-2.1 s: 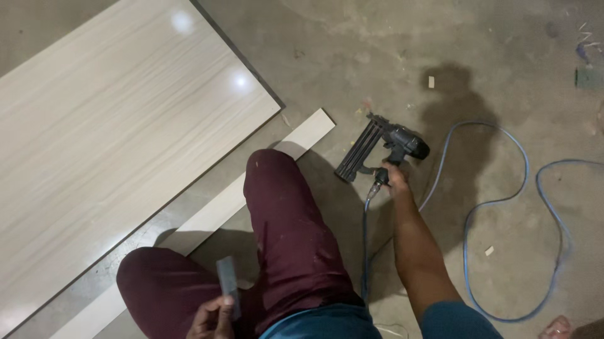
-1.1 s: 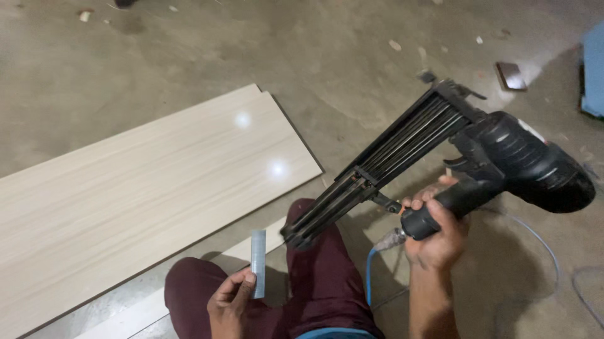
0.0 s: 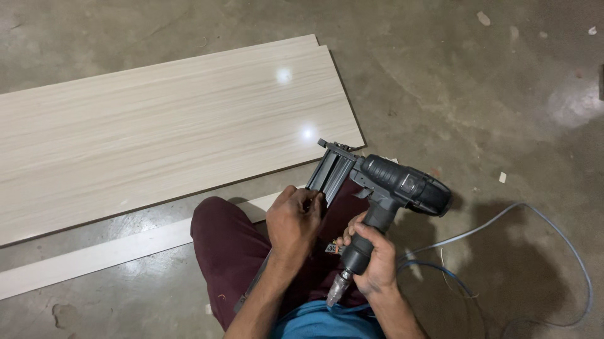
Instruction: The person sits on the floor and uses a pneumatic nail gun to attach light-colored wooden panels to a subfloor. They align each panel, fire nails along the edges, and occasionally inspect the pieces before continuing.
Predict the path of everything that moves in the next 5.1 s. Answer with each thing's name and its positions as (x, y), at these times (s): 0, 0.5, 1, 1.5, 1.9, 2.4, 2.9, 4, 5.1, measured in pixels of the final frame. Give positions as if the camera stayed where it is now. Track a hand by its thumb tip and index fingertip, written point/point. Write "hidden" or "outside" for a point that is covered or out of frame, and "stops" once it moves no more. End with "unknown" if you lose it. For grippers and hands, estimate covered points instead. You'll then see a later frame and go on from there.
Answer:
black pneumatic nail gun: (373, 191) (372, 193) (374, 197) (369, 202) (364, 199) (363, 200) (386, 188) (374, 196) (379, 193)
silver strip of nails: (314, 179) (325, 177) (324, 184) (327, 187) (320, 186) (320, 186) (337, 172) (335, 176) (339, 170)
left hand: (320, 196)/(314, 194) (319, 196)/(314, 188) (299, 195)/(302, 185) (181, 294)/(215, 277) (183, 290)/(218, 270) (184, 285)/(217, 266) (195, 264)/(223, 249) (251, 269)/(246, 271) (202, 254)/(225, 231)
right hand: (360, 226)/(361, 222) (360, 229)/(361, 225) (364, 229)/(364, 226) (367, 227)/(365, 226) (363, 225)/(362, 224) (361, 227)/(361, 225) (374, 231)/(374, 221) (371, 227)/(369, 219) (369, 227)/(367, 220)

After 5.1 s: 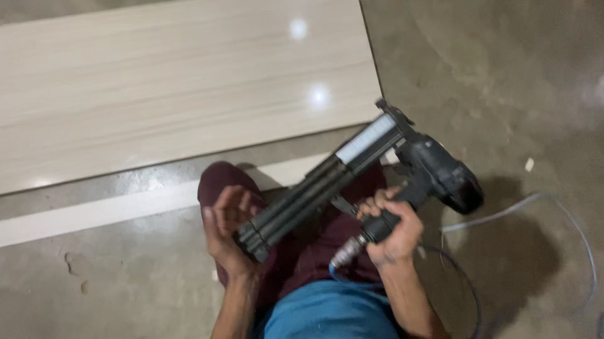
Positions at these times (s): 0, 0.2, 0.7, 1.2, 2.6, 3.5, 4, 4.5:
black pneumatic nail gun: (408, 169) (417, 165) (410, 168) (397, 170) (438, 234) (432, 154) (412, 114) (439, 180)
left hand: (209, 216)/(233, 195) (235, 204)/(255, 207) (234, 218)/(237, 230) (228, 215)/(237, 225) (340, 157)/(330, 145) (367, 123)/(367, 113) (366, 122)/(367, 115) (370, 121)/(370, 106)
right hand: (391, 206)/(390, 198) (401, 205)/(401, 194) (394, 204)/(393, 195) (382, 207)/(383, 198) (426, 234)/(428, 239) (409, 149)/(418, 156) (397, 114)/(409, 113) (406, 181)/(433, 182)

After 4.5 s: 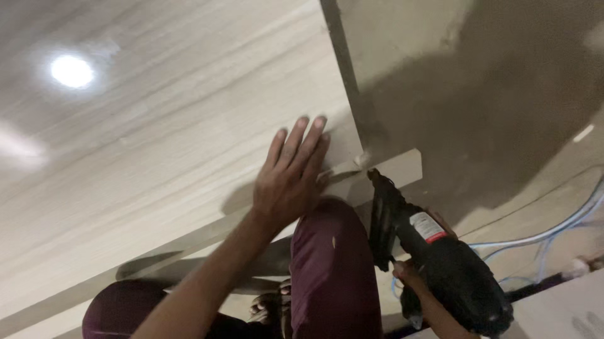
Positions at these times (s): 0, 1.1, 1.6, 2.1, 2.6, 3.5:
black pneumatic nail gun: (439, 252) (394, 248) (402, 254) (417, 253) (422, 256) (289, 239)
left hand: (331, 166)/(329, 132) (319, 149)/(324, 107) (315, 151)/(309, 115) (151, 222)/(126, 210) (144, 221)/(133, 206) (153, 221)/(142, 209)
right hand: (390, 265)/(429, 227) (370, 264)/(378, 272) (379, 264)/(386, 259) (401, 268)/(406, 259) (391, 267)/(413, 224) (295, 250)/(263, 220)

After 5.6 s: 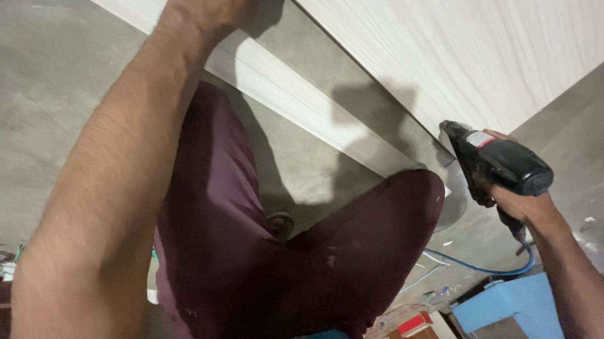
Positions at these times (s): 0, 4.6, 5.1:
black pneumatic nail gun: (493, 165) outside outside
right hand: (484, 182)/(484, 136) (454, 37)/outside (440, 41)/outside

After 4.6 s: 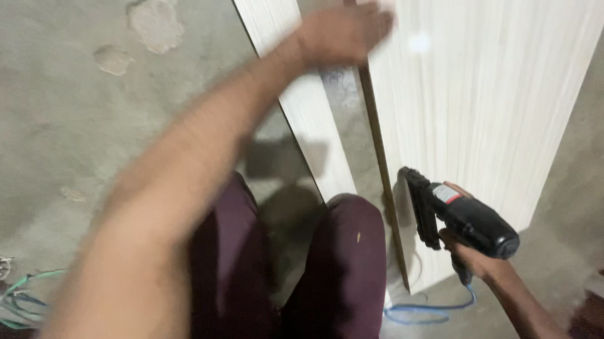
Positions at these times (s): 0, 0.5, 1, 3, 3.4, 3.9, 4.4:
black pneumatic nail gun: (457, 215) (464, 219) (476, 132) (528, 70) outside outside (422, 13)
right hand: (447, 236)/(452, 191) (449, 244)/(461, 192) (454, 166)/(466, 94) (494, 101)/(496, 72) outside outside outside

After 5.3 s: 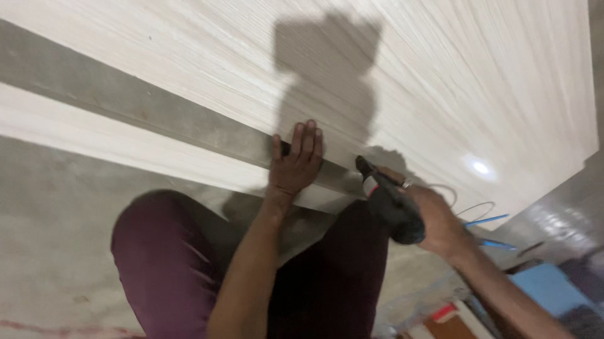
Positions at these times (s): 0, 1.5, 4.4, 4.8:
black pneumatic nail gun: (387, 202) (432, 181) (366, 173) (367, 171)
right hand: (386, 214)/(386, 201) (425, 201)/(425, 190) (354, 186)/(346, 139) (357, 184)/(344, 141)

